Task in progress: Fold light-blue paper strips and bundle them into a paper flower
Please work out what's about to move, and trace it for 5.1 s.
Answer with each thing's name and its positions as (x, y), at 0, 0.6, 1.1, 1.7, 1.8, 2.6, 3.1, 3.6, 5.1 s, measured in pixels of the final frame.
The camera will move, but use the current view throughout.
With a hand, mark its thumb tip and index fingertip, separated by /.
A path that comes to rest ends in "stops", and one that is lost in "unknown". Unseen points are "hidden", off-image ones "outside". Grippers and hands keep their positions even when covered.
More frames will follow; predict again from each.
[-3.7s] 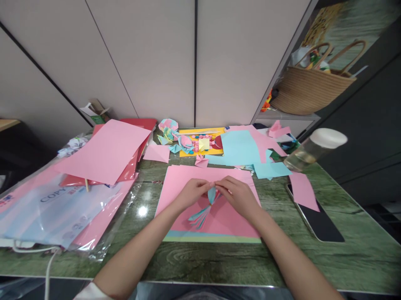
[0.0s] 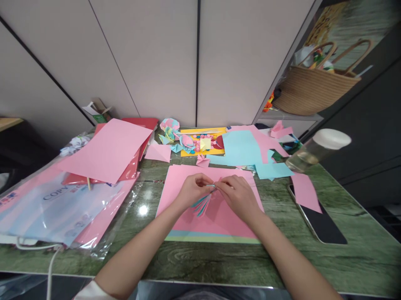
pink and light-blue folded paper flower bundle: (208, 197) (208, 195) (206, 188) (216, 193) (216, 193) (222, 189) (222, 191) (221, 189) (203, 204)
thin wooden stick: hidden hidden (228, 172) (242, 184) (242, 184) hidden hidden hidden hidden
left hand: (217, 188)/(213, 185) (214, 187)/(213, 185) (211, 183)/(207, 179) (221, 191)/(218, 186) (221, 192)/(218, 185) (218, 194)/(225, 189) (214, 205)/(224, 207) (222, 201)/(225, 193) (216, 183)/(215, 184)
right hand: (222, 188)/(216, 186) (223, 189)/(215, 185) (232, 181)/(225, 178) (228, 178)/(230, 180) (229, 179)/(232, 180) (232, 182)/(229, 183) (232, 192)/(225, 186) (226, 184)/(227, 189) (221, 188)/(217, 185)

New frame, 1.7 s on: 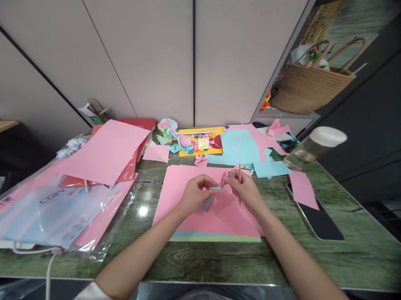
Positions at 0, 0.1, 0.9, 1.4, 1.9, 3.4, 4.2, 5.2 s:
pink and light-blue folded paper flower bundle: (214, 193) (214, 193) (220, 189) (219, 191) (219, 189) (201, 204) (202, 202) (205, 204)
left hand: (219, 191)/(216, 185) (219, 191)/(216, 185) (216, 193)/(223, 188) (212, 205)/(222, 207) (220, 201)/(223, 192) (214, 182)/(213, 184) (212, 182)/(211, 180) (213, 186)/(209, 183)
right hand: (226, 178)/(228, 179) (227, 179)/(230, 179) (230, 182)/(227, 183) (230, 191)/(223, 186) (224, 183)/(225, 188) (219, 188)/(215, 184) (219, 186)/(218, 184) (220, 188)/(213, 183)

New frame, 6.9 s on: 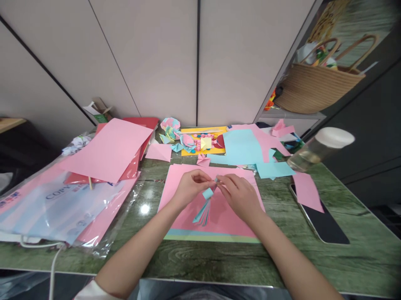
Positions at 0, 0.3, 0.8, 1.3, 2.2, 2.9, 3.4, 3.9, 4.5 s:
pink and light-blue folded paper flower bundle: (207, 200) (207, 201) (208, 199) (210, 197) (211, 188) (215, 188) (214, 188) (213, 189) (217, 186)
thin wooden stick: hidden hidden hidden hidden (235, 175) (228, 187) (229, 188) (226, 188) (233, 182)
right hand: (222, 186)/(218, 179) (223, 188)/(216, 184) (222, 188)/(215, 182) (224, 188)/(215, 183) (235, 178)/(229, 175) (218, 191)/(213, 195) (217, 192)/(214, 197) (218, 192)/(214, 197) (220, 186)/(218, 186)

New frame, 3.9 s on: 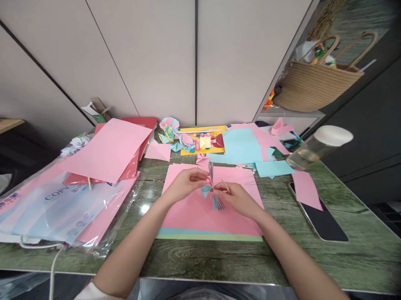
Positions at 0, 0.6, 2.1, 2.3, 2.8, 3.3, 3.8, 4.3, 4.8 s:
thin wooden stick: (226, 187) (232, 181) (233, 180) (233, 180) (233, 180) (231, 182) (232, 181) (233, 181) (230, 183)
left hand: (209, 182)/(211, 177) (213, 186)/(208, 176) (206, 176)/(206, 171) (204, 175)/(206, 170) (207, 179)/(204, 174) (209, 182)/(204, 177) (211, 182)/(207, 177) (206, 180)/(210, 175) (210, 183)/(207, 182)
right hand: (217, 191)/(213, 196) (219, 185)/(217, 185) (220, 184)/(218, 182) (220, 183)/(219, 182) (219, 185)/(218, 183) (217, 186)/(217, 185) (218, 185)/(218, 183) (218, 184)/(218, 182) (216, 188)/(216, 186)

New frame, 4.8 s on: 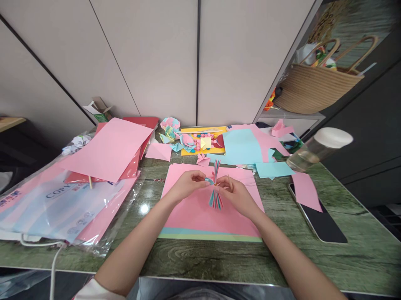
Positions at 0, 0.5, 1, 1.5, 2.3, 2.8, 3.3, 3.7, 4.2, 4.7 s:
pink and light-blue folded paper flower bundle: (214, 187) (213, 190) (210, 191) (212, 194) (212, 192) (213, 189) (215, 187) (214, 187) stops
left hand: (210, 184)/(208, 182) (213, 189)/(208, 186) (214, 188)/(207, 184) (216, 197)/(213, 188) (214, 193)/(217, 185) (215, 186)/(216, 181) (213, 189)/(215, 176) (212, 187)/(212, 179) (210, 180)/(211, 178) (211, 180)/(211, 177)
right hand: (216, 188)/(217, 187) (213, 192)/(214, 189) (214, 191)/(211, 188) (220, 182)/(221, 187) (219, 182)/(218, 185) (218, 184)/(218, 185) (220, 180)/(220, 182) (221, 180)/(218, 182) (219, 184)/(218, 190) (218, 184)/(217, 189)

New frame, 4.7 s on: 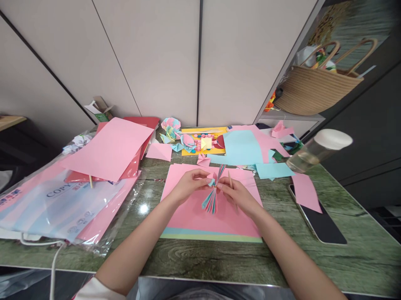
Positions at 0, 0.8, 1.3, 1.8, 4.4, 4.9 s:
pink and light-blue folded paper flower bundle: (213, 189) (212, 187) (203, 180) (202, 186) (203, 194) (202, 193)
thin wooden stick: (232, 187) (241, 174) (270, 145) (290, 125) hidden hidden
small rectangular pink paper piece: (306, 193) (306, 193) (303, 189) (275, 135) (275, 150) (275, 150)
left hand: (212, 180)/(212, 178) (209, 179)/(209, 177) (200, 172)/(199, 170) (197, 176)/(197, 176) (196, 185)/(197, 180) (196, 186)/(196, 180)
right hand: (219, 184)/(218, 190) (230, 179)/(227, 176) (297, 184)/(310, 178) (283, 137)/(286, 131) unknown

